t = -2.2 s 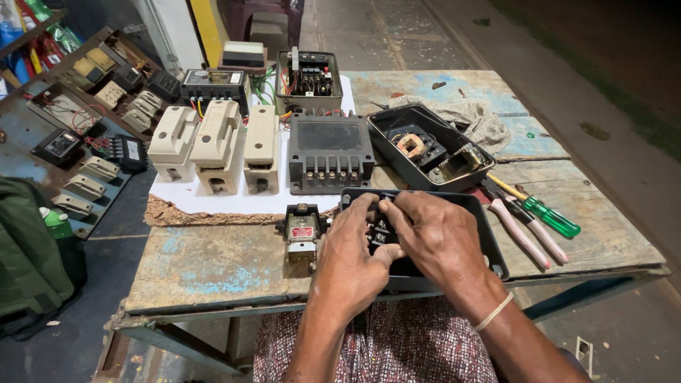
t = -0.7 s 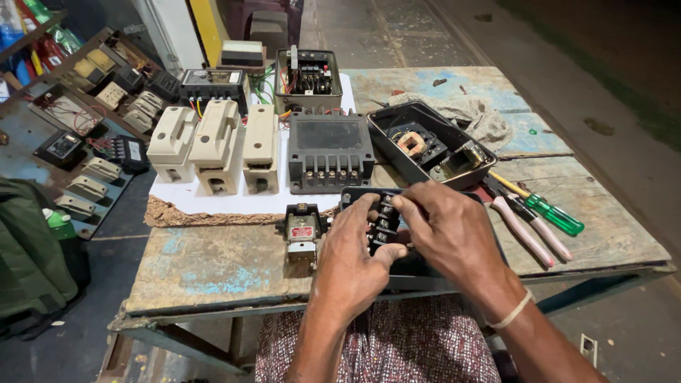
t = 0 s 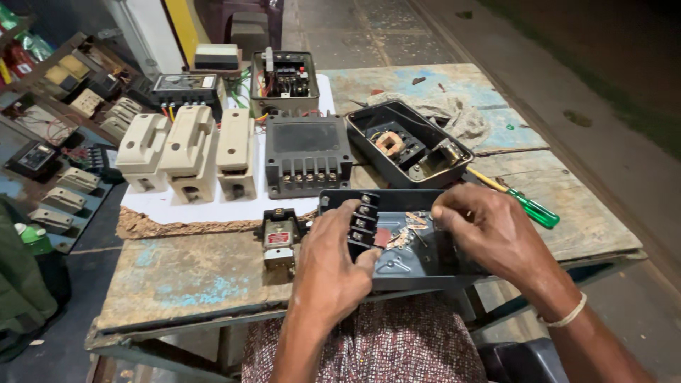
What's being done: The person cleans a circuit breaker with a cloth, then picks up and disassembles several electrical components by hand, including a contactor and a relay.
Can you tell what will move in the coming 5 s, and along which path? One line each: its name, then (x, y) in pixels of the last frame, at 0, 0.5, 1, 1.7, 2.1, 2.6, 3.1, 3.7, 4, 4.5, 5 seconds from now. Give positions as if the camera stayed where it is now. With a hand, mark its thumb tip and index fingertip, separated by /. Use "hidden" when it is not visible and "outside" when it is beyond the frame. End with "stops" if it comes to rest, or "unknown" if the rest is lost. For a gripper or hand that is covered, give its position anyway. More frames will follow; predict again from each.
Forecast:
black contactor terminal block: (363, 226) (357, 212) (355, 213) (356, 212) (361, 212) (360, 202) stops
left hand: (377, 254)/(351, 201) (361, 245)/(343, 203) (358, 246)/(341, 203) (365, 250)/(337, 195) (361, 244)/(349, 199) (402, 246)/(404, 226) (412, 233)/(418, 227) (404, 220)/(405, 223) (401, 217)/(404, 220) (403, 217)/(404, 222) (410, 220)/(410, 222)
right hand: (439, 214)/(442, 212) (440, 231)/(433, 216) (420, 239)/(412, 223) (438, 244)/(444, 243) (432, 257)/(416, 244) (423, 242)/(419, 235) (431, 226)/(419, 225) (425, 224)/(414, 216) (423, 220)/(414, 215) (420, 225)/(408, 214) (427, 219)/(418, 221)

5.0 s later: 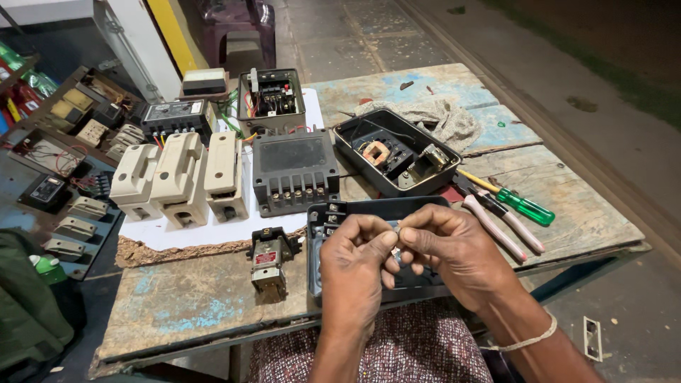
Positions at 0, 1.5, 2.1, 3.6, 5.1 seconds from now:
black contactor terminal block: (329, 221) (322, 237) (312, 238) stops
small metal terminal screw: (398, 233) (364, 228) (329, 230) (337, 232) (335, 231)
left hand: (394, 232)/(394, 234) (323, 259)/(314, 238) (339, 266)/(318, 235) (343, 260)/(327, 237) (341, 257)/(326, 236)
right hand: (411, 230)/(403, 232) (375, 232)/(368, 225) (339, 236)/(336, 226) (344, 233)/(341, 223) (343, 233)/(344, 222)

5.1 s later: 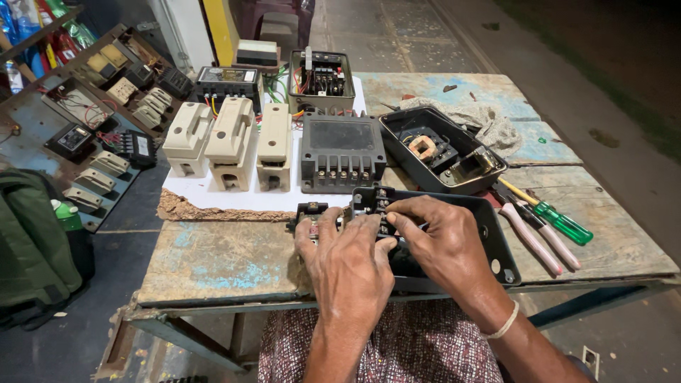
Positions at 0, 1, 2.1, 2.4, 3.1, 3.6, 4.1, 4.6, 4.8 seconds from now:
right hand: (395, 218)/(394, 208) (392, 217)/(393, 210) (383, 211)/(396, 215) (383, 214)/(396, 212) (384, 211)/(397, 210) (386, 217)/(390, 208) (388, 214)/(392, 207) (382, 209)/(395, 209) (381, 205)/(396, 210)

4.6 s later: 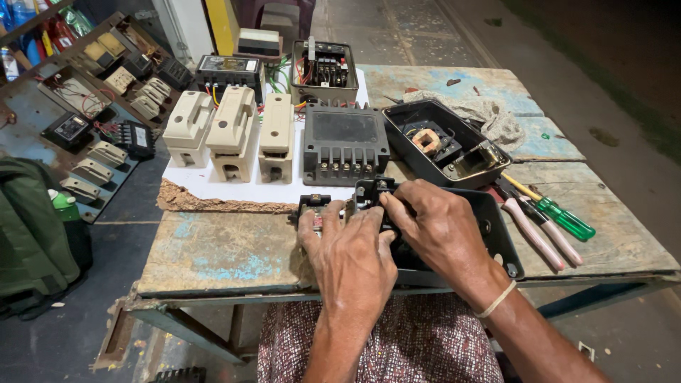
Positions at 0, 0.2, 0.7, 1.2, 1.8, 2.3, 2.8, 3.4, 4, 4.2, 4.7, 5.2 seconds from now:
black contactor terminal block: (375, 202) (374, 203) (373, 203) (378, 202) (379, 203) (378, 203) (383, 206) (391, 208) (386, 206) (386, 208) stops
small metal terminal screw with washer: hidden hidden hidden hidden hidden hidden hidden hidden hidden hidden (488, 187) (464, 208)
left hand: (388, 235)/(376, 209) (389, 236)/(377, 209) (388, 235)/(376, 210) (389, 234)/(379, 209) (387, 235)/(378, 210) (389, 235)/(378, 210) (386, 236)/(376, 211) (392, 244)/(376, 170) (394, 246)/(373, 167) (390, 247)/(374, 166) (415, 229)/(409, 161) (463, 215)/(459, 201)
right hand: (386, 201)/(399, 201) (385, 197)/(399, 202) (380, 197)/(400, 201) (395, 206)/(398, 201) (396, 195)/(405, 202) (391, 204)/(401, 203) (418, 181)/(419, 209) (488, 215)/(484, 205) (468, 222)/(460, 205) (458, 218)/(461, 216) (492, 193)/(498, 196) (471, 209)/(469, 223)

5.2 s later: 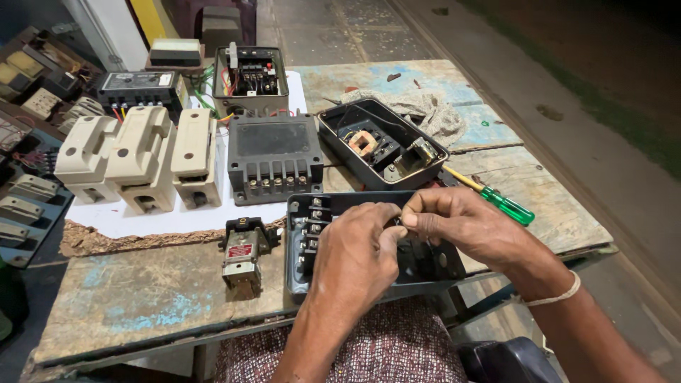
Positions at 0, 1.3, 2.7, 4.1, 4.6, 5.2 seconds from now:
left hand: (398, 228)/(394, 213) (387, 219)/(387, 209) (395, 229)/(401, 224) (400, 231)/(402, 229) (401, 233)/(403, 223) (399, 232)/(403, 215)
right hand: (407, 221)/(409, 234) (420, 214)/(421, 215) (416, 219)/(407, 214) (416, 225)/(407, 219) (417, 225)/(406, 216) (413, 225)/(406, 202)

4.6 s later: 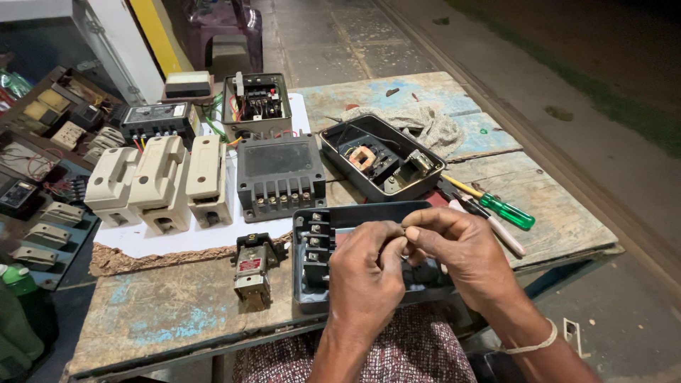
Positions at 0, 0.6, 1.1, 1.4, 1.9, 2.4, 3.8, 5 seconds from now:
small metal terminal screw with washer: (404, 231) (403, 231) (401, 229) (400, 230) (398, 231) (397, 232) (379, 234) (316, 252)
left hand: (399, 241)/(401, 232) (398, 240)/(401, 225) (396, 235)/(400, 229) (396, 233)/(404, 230) (391, 231)/(399, 228) (389, 231)/(399, 229) (351, 241)/(359, 226) (312, 275)/(305, 259)
right hand: (415, 233)/(406, 225) (411, 233)/(405, 212) (408, 237)/(409, 203) (408, 238)/(415, 198) (409, 236)/(415, 192) (405, 240)/(404, 207) (388, 243)/(381, 230) (325, 259)/(322, 249)

